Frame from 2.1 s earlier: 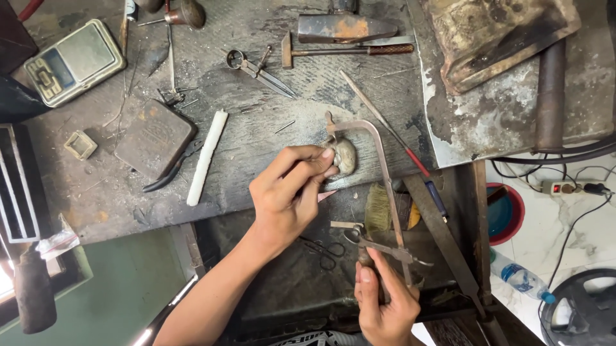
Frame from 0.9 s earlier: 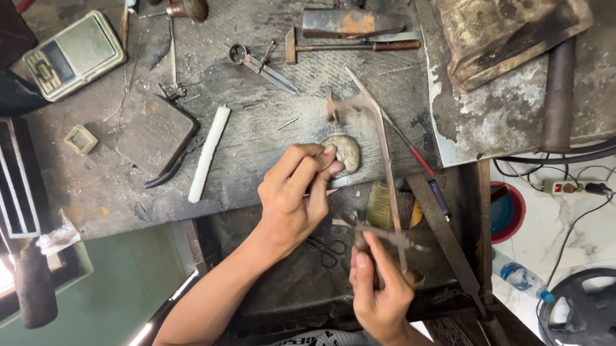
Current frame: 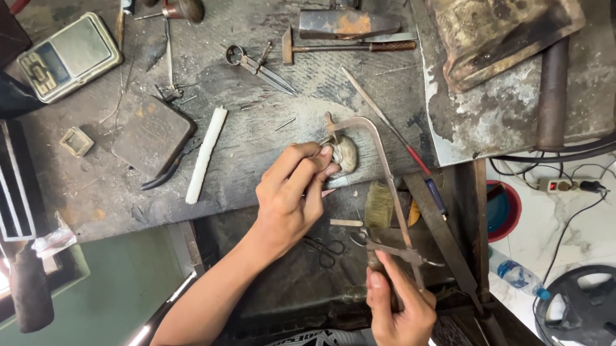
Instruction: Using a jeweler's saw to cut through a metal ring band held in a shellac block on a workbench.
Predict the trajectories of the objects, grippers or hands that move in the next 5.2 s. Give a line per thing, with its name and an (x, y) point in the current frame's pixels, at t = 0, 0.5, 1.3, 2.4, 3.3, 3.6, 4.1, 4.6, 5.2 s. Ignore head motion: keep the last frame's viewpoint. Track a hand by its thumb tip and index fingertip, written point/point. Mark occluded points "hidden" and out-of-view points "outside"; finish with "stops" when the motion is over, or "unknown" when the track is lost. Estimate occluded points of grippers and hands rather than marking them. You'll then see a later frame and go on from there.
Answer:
jeweler's saw: (393, 190) (387, 179) (389, 198) (443, 184) (432, 168) (433, 166) (432, 168) (407, 181) (372, 189)
small silver ring: (333, 158) (332, 156) (332, 156) (329, 156) (321, 159) (316, 159) (288, 158) stops
white wax stick: (206, 156) (206, 156) (206, 156) (206, 156) (206, 156) (206, 156) (206, 156) (210, 145) (319, 221)
left hand: (329, 160)/(327, 164) (328, 160)/(327, 163) (328, 158)/(326, 165) (330, 165)/(323, 137) (324, 166)/(322, 151) (319, 164)/(317, 152) (287, 173)/(273, 146) (205, 164)/(196, 152) (310, 232)/(321, 229)
right hand: (376, 278)/(380, 255) (366, 261)/(370, 237) (365, 274)/(370, 253) (389, 255)/(399, 235) (382, 235)/(396, 216) (382, 234)/(397, 215) (379, 235)/(400, 218) (367, 251)/(383, 233) (362, 259)/(372, 246)

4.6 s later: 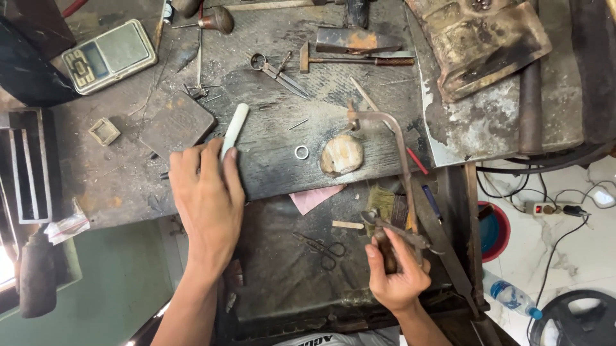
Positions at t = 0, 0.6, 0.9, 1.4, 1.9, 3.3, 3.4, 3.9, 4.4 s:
jeweler's saw: (407, 181) (374, 192) (354, 194) (399, 182) (393, 167) (389, 178) (387, 169) (392, 184) (388, 168)
small silver ring: (301, 152) (301, 152) (301, 152) (312, 148) (347, 153) stops
white wax stick: (231, 139) (327, 213) (277, 178) (227, 140) stops
left hand: (229, 152)/(221, 141) (321, 219)/(330, 218) (271, 179)/(281, 178) (312, 154)/(313, 135) (347, 159)/(346, 148) (341, 153)/(346, 143) (342, 152)/(345, 146) (342, 152)/(344, 150) (343, 152)/(343, 152)
right hand: (370, 246)/(386, 230) (364, 258)/(373, 245) (357, 256)/(367, 241) (374, 249)/(386, 234) (381, 240)/(383, 221) (376, 250)/(378, 233) (377, 241)/(376, 221) (383, 262)/(385, 241) (375, 245)/(378, 223)

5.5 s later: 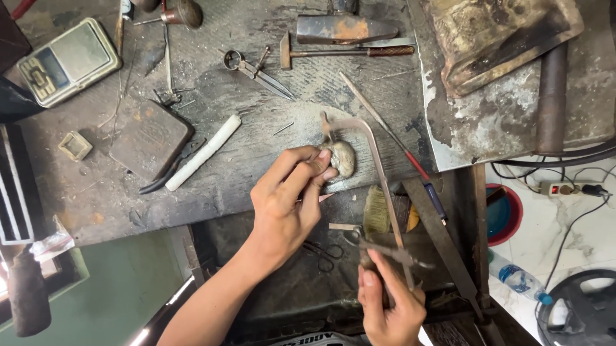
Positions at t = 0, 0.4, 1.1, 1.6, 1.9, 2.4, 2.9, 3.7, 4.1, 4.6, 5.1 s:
jeweler's saw: (387, 192) (387, 190) (384, 183) (388, 194) (389, 195) (386, 195) (383, 183) (388, 190) (386, 179) (386, 202) (386, 195)
right hand: (367, 277)/(370, 254) (372, 274)/(374, 251) (365, 265)/(370, 241) (369, 278)/(372, 256) (366, 277)/(371, 255) (367, 278)/(371, 257) (365, 265)/(368, 242) (369, 273)/(372, 250) (366, 263)/(369, 240) (366, 282)/(370, 260) (366, 278)/(370, 255)

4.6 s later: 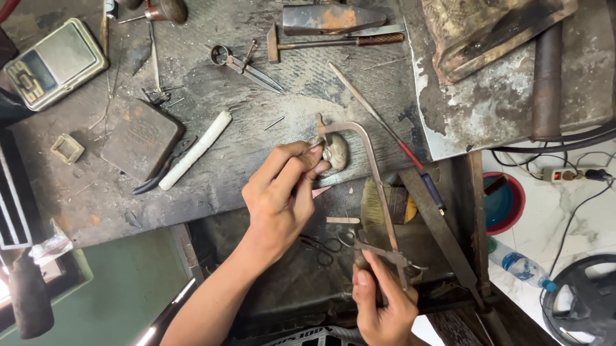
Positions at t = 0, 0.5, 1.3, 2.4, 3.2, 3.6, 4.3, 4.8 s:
jeweler's saw: (381, 194) (380, 187) (378, 173) (373, 185) (372, 194) (371, 192) (436, 182) (432, 176)
left hand: (318, 160)/(317, 158) (317, 160)/(318, 159) (321, 158)/(318, 157) (318, 159)/(315, 166) (320, 158)/(315, 168) (320, 158)/(314, 170) (308, 155)/(308, 150) (308, 163)/(298, 136)
right hand: (363, 275)/(366, 253) (362, 271)/(366, 247) (356, 255)/(359, 233) (352, 265)/(357, 244) (354, 266)/(359, 246) (348, 265)/(354, 245) (376, 250)/(387, 232) (374, 246)/(384, 229)

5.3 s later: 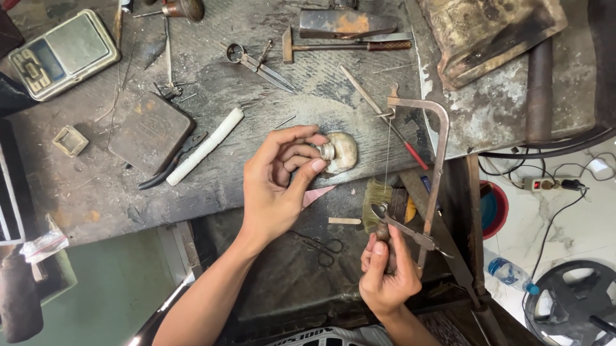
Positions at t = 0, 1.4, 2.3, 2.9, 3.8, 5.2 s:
jeweler's saw: (437, 174) (427, 176) (381, 139) (380, 140) (382, 172) (384, 177)
left hand: (323, 161)/(312, 132) (339, 163)/(337, 155) (330, 156)/(334, 155) stops
right hand: (380, 245)/(390, 228) (377, 246)/(386, 228) (360, 226)/(364, 204) (357, 226)/(362, 204) (360, 251)/(365, 231) (370, 261)/(373, 239)

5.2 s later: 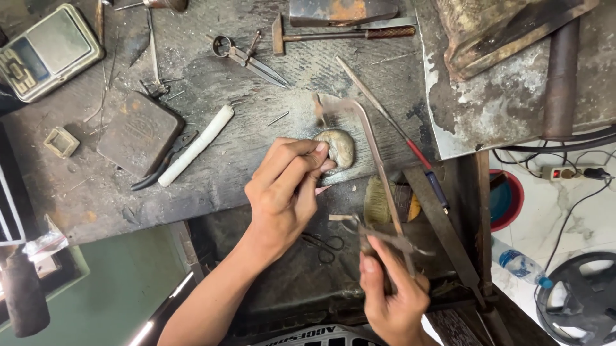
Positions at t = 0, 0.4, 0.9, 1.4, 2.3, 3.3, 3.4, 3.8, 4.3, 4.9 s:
jeweler's saw: (384, 177) (387, 175) (378, 155) (387, 178) (384, 178) (383, 171) (387, 184) (386, 180) (388, 181) (383, 167)
right hand: (367, 264)/(371, 242) (376, 265)/(378, 239) (369, 249)/(371, 223) (379, 270)/(381, 246) (372, 269)/(376, 243) (365, 263)/(369, 237) (371, 272)/(375, 248) (367, 270)/(371, 245) (370, 269)/(374, 245) (364, 256)/(368, 231)

